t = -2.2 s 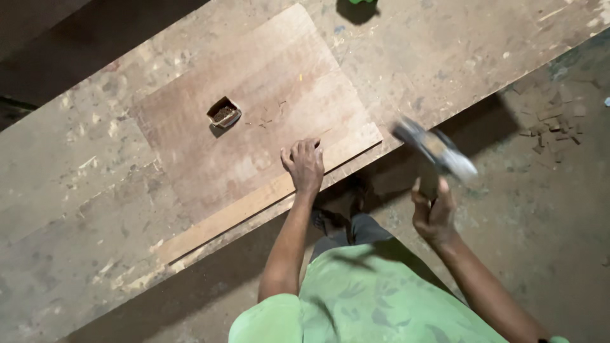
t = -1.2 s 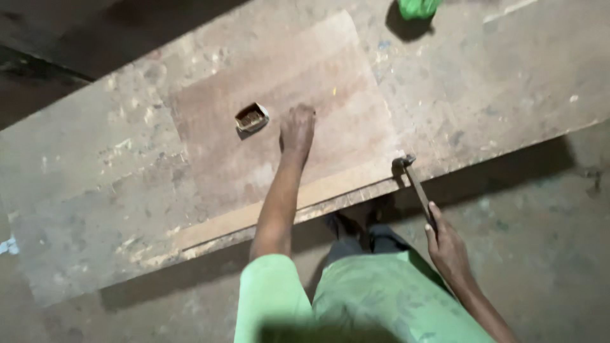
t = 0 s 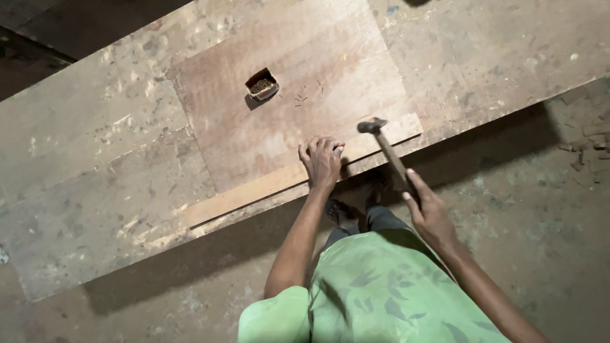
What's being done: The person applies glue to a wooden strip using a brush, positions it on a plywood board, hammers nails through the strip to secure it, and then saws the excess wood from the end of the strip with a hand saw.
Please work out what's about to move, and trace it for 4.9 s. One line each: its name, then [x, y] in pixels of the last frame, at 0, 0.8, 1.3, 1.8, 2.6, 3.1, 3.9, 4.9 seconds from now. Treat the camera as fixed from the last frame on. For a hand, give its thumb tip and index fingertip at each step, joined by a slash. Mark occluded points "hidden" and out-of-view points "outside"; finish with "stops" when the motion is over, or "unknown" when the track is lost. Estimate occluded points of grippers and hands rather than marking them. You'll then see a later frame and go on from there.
hammer with wooden handle: [397, 166] [373, 172] [380, 160] [385, 176] [401, 155] [404, 136] [368, 194] [306, 203]
small nail: hidden hidden hidden hidden hidden hidden [244, 182] [281, 174]
left hand: [342, 150]/[342, 146] [282, 164]/[274, 153] [281, 165]/[270, 154] [281, 168]/[271, 158] [314, 95]/[311, 89] [310, 83]/[309, 85] [246, 182]/[244, 174] [280, 179]/[281, 170]
right hand: [405, 196]/[411, 169] [393, 198]/[394, 172] [394, 197]/[395, 170] [391, 204]/[390, 179] [409, 184]/[413, 158] [411, 167]/[417, 143] [372, 224]/[382, 198] [328, 231]/[319, 204]

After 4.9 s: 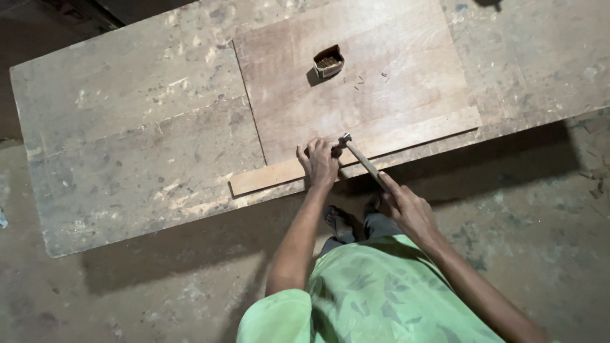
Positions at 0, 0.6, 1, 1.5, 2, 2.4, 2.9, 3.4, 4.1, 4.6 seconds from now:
hammer with wooden handle: [371, 170] [387, 158] [381, 155] [375, 156] [453, 133] [468, 130] [415, 168] [352, 185] [293, 186] [314, 190]
small nail: hidden hidden hidden hidden hidden hidden [263, 150] [292, 160] [294, 155] hidden
left hand: [334, 153]/[336, 145] [314, 152]/[307, 136] [314, 152]/[308, 137] [314, 151]/[308, 136] [348, 117]/[348, 107] [351, 103]/[351, 97] [262, 150]/[265, 143] [294, 160]/[293, 157] [292, 162]/[291, 155] [262, 170]/[253, 156]
right hand: [389, 199]/[385, 172] [397, 190]/[403, 169] [395, 190]/[398, 168] [393, 200]/[387, 173] [442, 182]/[451, 157] [450, 176]/[461, 154] [415, 202]/[427, 181] [373, 212]/[381, 191] [343, 210]/[340, 184] [340, 206]/[338, 185]

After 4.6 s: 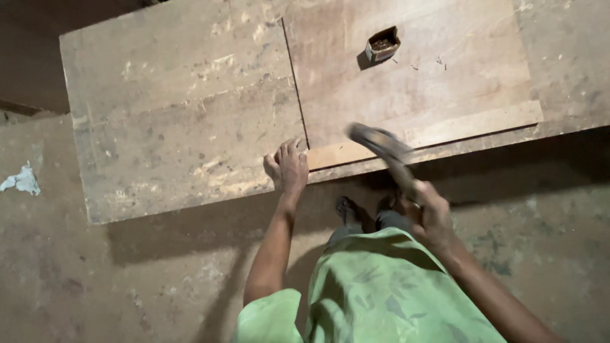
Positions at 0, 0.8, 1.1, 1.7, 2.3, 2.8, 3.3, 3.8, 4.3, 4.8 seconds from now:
hammer with wooden handle: [400, 173] [382, 165] [375, 169] [216, 120] [206, 92] stops
small open box of nails: [383, 45] [383, 45] [383, 45] [383, 45] [383, 45] [383, 45] [383, 45] [383, 45] [389, 53] [387, 58]
left hand: [304, 156]/[297, 141] [306, 155]/[298, 140] [309, 159]/[297, 143] [252, 130]/[234, 125] [396, 78]/[396, 68] [395, 72]/[390, 67] [393, 64]/[392, 58] [398, 92]/[403, 84] [386, 66]/[382, 54] [387, 72]/[373, 44]
right hand: [393, 198]/[395, 175] [394, 202]/[394, 176] [395, 204]/[389, 175] [404, 141]/[397, 119] [452, 73]/[457, 72] [435, 59]/[437, 56] [426, 47]/[427, 45] [432, 75]/[437, 71] [413, 77]/[413, 69] [417, 52]/[423, 46]

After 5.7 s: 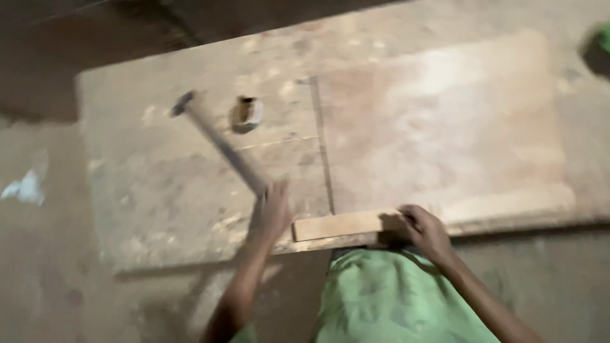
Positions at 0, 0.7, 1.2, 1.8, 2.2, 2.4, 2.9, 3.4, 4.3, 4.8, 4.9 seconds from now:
plywood board: [440, 138] [541, 145] outside outside outside outside outside outside outside outside outside
long wooden strip: [438, 212] [500, 240] outside outside outside outside outside outside outside outside outside
left hand: [296, 205]/[283, 180] [347, 267]/[357, 197] outside outside outside outside outside outside outside outside outside
right hand: [401, 222]/[400, 211] [508, 258]/[530, 224] outside outside outside outside outside outside outside outside outside

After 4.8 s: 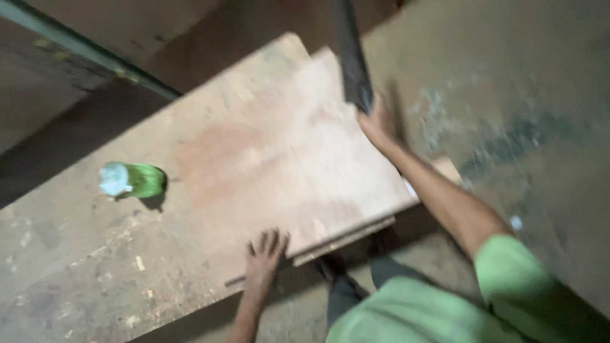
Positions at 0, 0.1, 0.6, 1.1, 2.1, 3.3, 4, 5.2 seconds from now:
plywood board: [291, 171] [279, 173] [252, 201] [241, 183] [433, 212] stops
long wooden strip: [440, 172] [411, 170] [379, 197] [370, 187] [501, 193] stops
hand saw with black handle: [354, 67] [335, 67] [378, 123] [378, 126] [398, 178] [411, 168] [437, 205] [461, 271]
left hand: [272, 270]/[285, 235] [261, 269]/[268, 237] [293, 246]/[278, 220] [296, 234]/[284, 209] [404, 198]/[394, 178] [414, 194]/[404, 174] [417, 192]/[409, 172] [412, 194]/[404, 174]
right hand: [361, 103]/[379, 86] [354, 112]/[369, 96] [391, 175]/[406, 164] [392, 192]/[404, 172] [437, 234]/[430, 228] [455, 226]/[450, 210] [479, 268]/[473, 251] [494, 342]/[498, 327]

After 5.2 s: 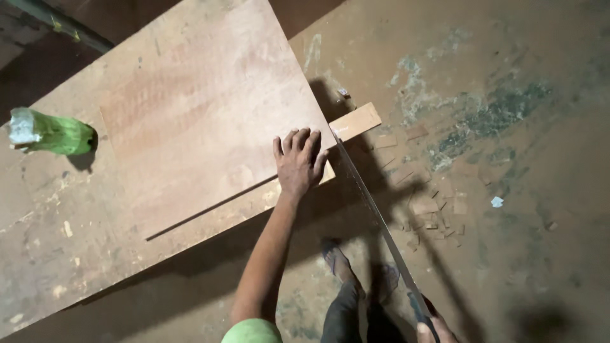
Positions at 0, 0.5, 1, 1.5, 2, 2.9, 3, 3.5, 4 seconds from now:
hand saw with black handle: [386, 233] [391, 226] [390, 222] [382, 209] [361, 169] [352, 137] [357, 139] [385, 147] [277, 98]
left hand: [326, 152]/[316, 131] [331, 153]/[321, 132] [331, 154]/[321, 133] [332, 157]/[322, 135] [334, 156]/[323, 135] [345, 157]/[335, 136] [347, 155]/[336, 133] [341, 148]/[330, 127] [329, 169]/[317, 150]
right hand: [408, 302]/[414, 286] [418, 289]/[415, 268] [418, 284]/[416, 264] [410, 268]/[410, 251] [387, 226]/[386, 214] [374, 185]/[373, 172] [379, 186]/[377, 174] [416, 214]/[416, 205] [323, 117]/[323, 92]

